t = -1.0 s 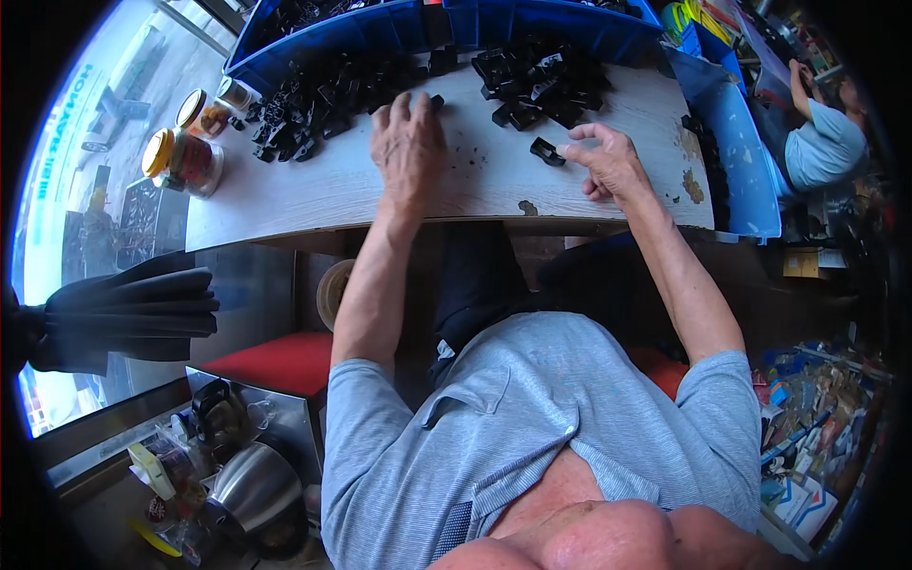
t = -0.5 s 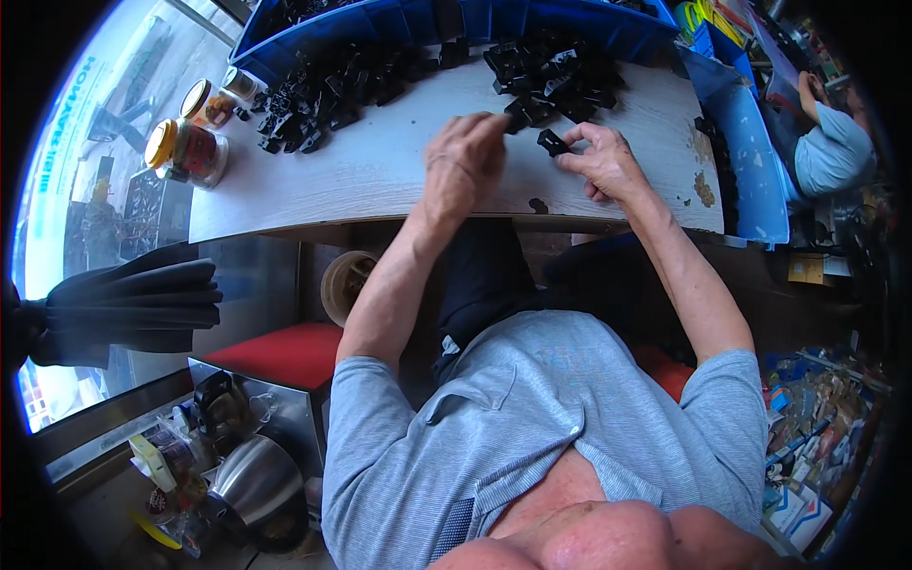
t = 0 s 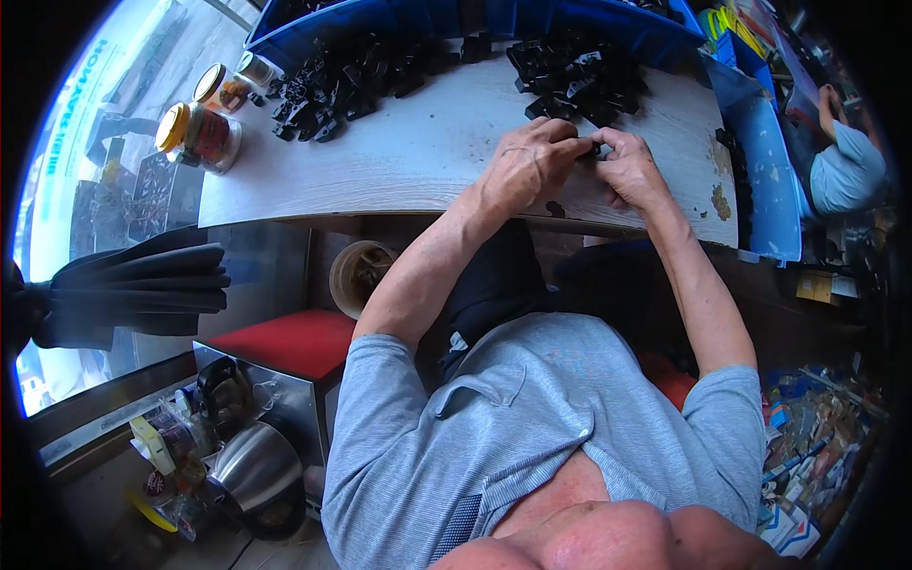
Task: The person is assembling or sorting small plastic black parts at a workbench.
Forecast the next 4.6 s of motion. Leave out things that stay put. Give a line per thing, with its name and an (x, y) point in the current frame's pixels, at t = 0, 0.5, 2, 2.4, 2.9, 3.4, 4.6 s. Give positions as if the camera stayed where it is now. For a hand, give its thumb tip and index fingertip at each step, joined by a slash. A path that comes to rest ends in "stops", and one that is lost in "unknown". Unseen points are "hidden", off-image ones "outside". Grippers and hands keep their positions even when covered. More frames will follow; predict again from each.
small black plastic insert: (591, 148) (588, 156) (599, 127) hidden hidden hidden hidden
black plastic housing: (600, 150) (595, 155) (602, 128) hidden hidden hidden hidden
small black plastic insert: hidden hidden hidden (456, 116) (460, 114) (533, 117) (576, 139)
black plastic housing: hidden hidden hidden hidden (607, 117) (601, 120) (590, 137)
left hand: (565, 154)/(589, 140) (563, 160)/(589, 147) (435, 95)/(433, 87) (460, 120)/(455, 101) (454, 124)/(455, 107) (528, 131)/(525, 113) (556, 149)/(575, 133)
right hand: (587, 164)/(584, 145) (593, 166)/(586, 148) (607, 141)/(613, 135) (691, 131)/(696, 134) (596, 121)/(607, 117) (601, 126)/(610, 134) (581, 150)/(571, 128)

